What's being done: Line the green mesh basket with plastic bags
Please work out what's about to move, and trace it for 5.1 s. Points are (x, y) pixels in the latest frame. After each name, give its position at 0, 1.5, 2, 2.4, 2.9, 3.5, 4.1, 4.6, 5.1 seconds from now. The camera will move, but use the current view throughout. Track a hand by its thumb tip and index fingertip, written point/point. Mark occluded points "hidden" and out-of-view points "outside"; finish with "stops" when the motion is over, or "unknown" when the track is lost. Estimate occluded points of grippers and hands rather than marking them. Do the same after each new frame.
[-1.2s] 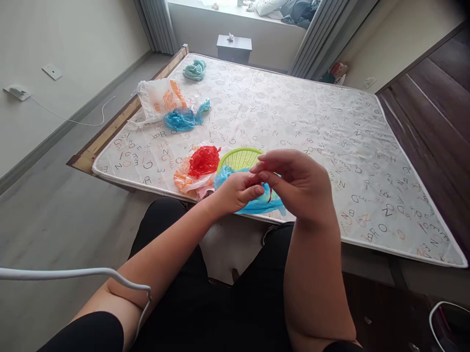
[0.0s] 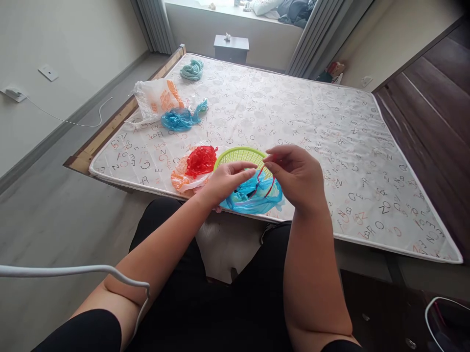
filled blue plastic bag: (252, 196) (243, 191) (242, 198) (245, 198) (250, 199) (250, 200) (245, 195) stops
short red plastic string: (263, 174) (233, 162) (237, 163) (239, 177) (252, 179) (245, 182) (237, 174) (237, 177) (241, 178)
left hand: (260, 173)/(260, 173) (241, 159)/(243, 167) (249, 168)/(244, 182) (247, 171)/(243, 182) (252, 181)/(252, 189) (247, 173)/(241, 185) (240, 165)/(236, 178) (240, 166)/(233, 178) (242, 171)/(238, 181)
right hand: (267, 165)/(265, 153) (245, 182)/(247, 184) (249, 173)/(242, 172) (247, 169)/(239, 166) (260, 158)/(256, 162) (247, 179)/(244, 185) (243, 179)/(246, 179) (239, 186)/(237, 179) (241, 176)/(238, 179)

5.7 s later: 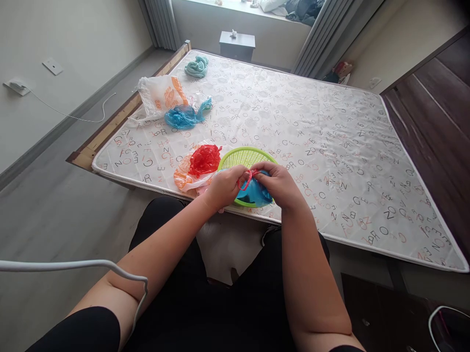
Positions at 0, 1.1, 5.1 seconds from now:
filled blue plastic bag: (254, 193) (251, 191) (243, 183)
short red plastic string: (250, 177) (256, 175) (258, 180)
right hand: (253, 174)/(249, 171) (279, 162)/(284, 177) (270, 181)/(274, 172)

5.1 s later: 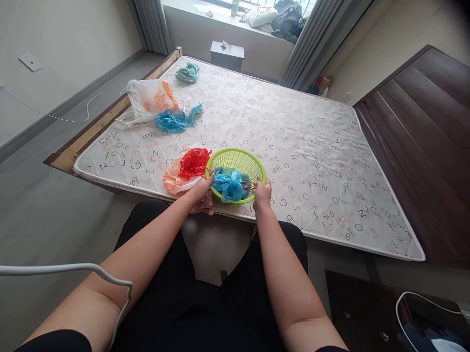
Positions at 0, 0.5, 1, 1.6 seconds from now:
green mesh basket: (236, 171) (236, 171) (236, 171) (246, 178)
right hand: (258, 183)/(261, 174) (258, 183)/(260, 175) (257, 182)/(259, 175) (232, 195)/(235, 183)

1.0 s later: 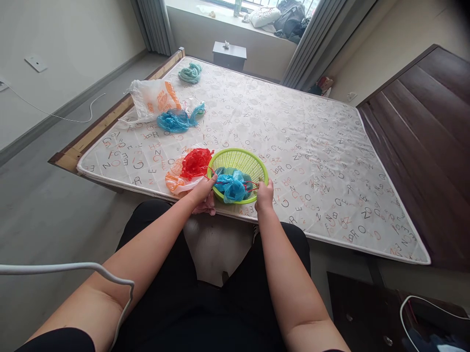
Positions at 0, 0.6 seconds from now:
green mesh basket: (238, 171) (248, 179)
left hand: (217, 174)/(218, 183) (227, 183)/(224, 184)
right hand: (260, 183)/(262, 175) (235, 195)/(237, 183)

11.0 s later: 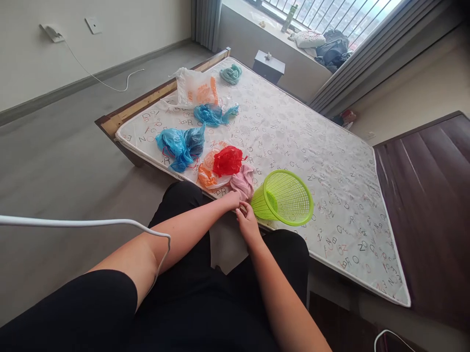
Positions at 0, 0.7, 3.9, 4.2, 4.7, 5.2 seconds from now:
left hand: (241, 206)/(241, 203) (235, 215)/(235, 216) (253, 177)/(262, 181) (256, 188)/(266, 187) (258, 193)/(266, 190) (256, 195)/(265, 195)
right hand: (237, 210)/(238, 203) (235, 216)/(231, 208) (258, 191)/(243, 203) unknown

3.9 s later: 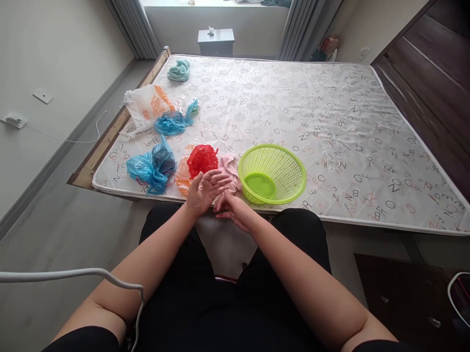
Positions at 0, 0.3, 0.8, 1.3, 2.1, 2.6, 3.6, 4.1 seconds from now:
red plastic bundle: (203, 159) (203, 159) (203, 159) (203, 159) (203, 159) (203, 159) (178, 157) (183, 160)
left hand: (211, 176)/(227, 174) (218, 185)/(234, 178) (220, 191)/(234, 182) (216, 195)/(232, 189) (245, 259)/(252, 255) (215, 184)/(212, 186) (160, 157)/(156, 154) (192, 176)/(178, 172)

